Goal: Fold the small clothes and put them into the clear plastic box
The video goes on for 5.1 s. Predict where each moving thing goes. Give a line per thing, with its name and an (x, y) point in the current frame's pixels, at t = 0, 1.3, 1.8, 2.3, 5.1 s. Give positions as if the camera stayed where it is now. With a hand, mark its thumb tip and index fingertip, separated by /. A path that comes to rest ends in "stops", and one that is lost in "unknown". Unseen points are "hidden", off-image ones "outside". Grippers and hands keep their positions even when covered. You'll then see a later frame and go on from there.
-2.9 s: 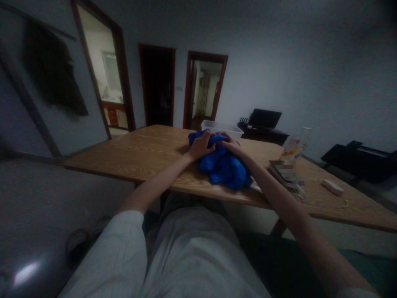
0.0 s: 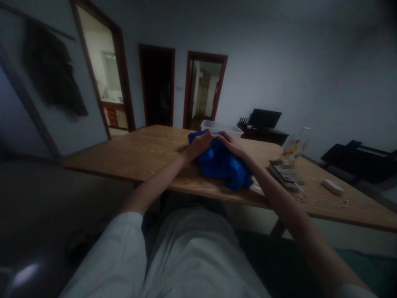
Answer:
small bright blue garment: (222, 160) (222, 159) (221, 157) (219, 155) (220, 140)
right hand: (219, 137)/(216, 136) (217, 142)/(220, 136) (217, 142)/(219, 132) (221, 146)/(214, 137) (224, 138)/(219, 131)

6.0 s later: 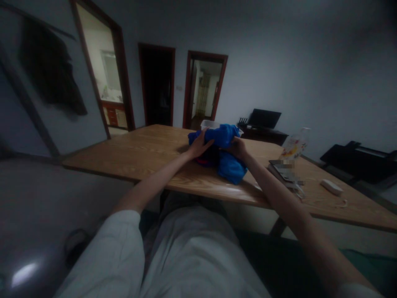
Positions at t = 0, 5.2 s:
small bright blue garment: (221, 136) (213, 140)
left hand: (213, 140)/(209, 127) (206, 149)/(208, 147)
right hand: (230, 140)/(226, 135) (218, 143)/(223, 148)

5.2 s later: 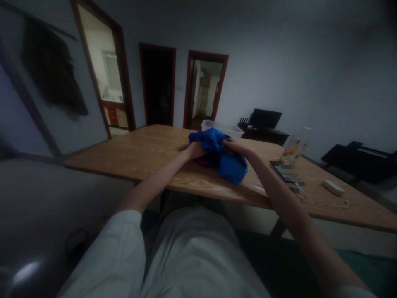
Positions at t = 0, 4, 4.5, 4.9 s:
small bright blue garment: (213, 140) (235, 125) stops
right hand: (219, 143)/(224, 148) (236, 132)/(234, 134) (235, 133)/(233, 136) (237, 131)/(233, 132)

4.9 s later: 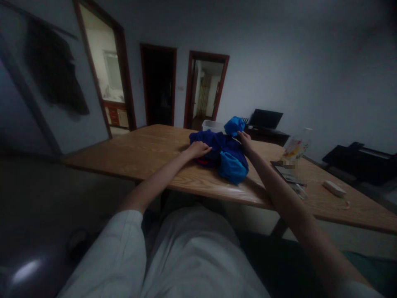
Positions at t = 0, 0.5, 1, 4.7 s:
left hand: (212, 149)/(207, 152) (212, 149)/(207, 152) (212, 149)/(207, 152) (206, 142)/(208, 137)

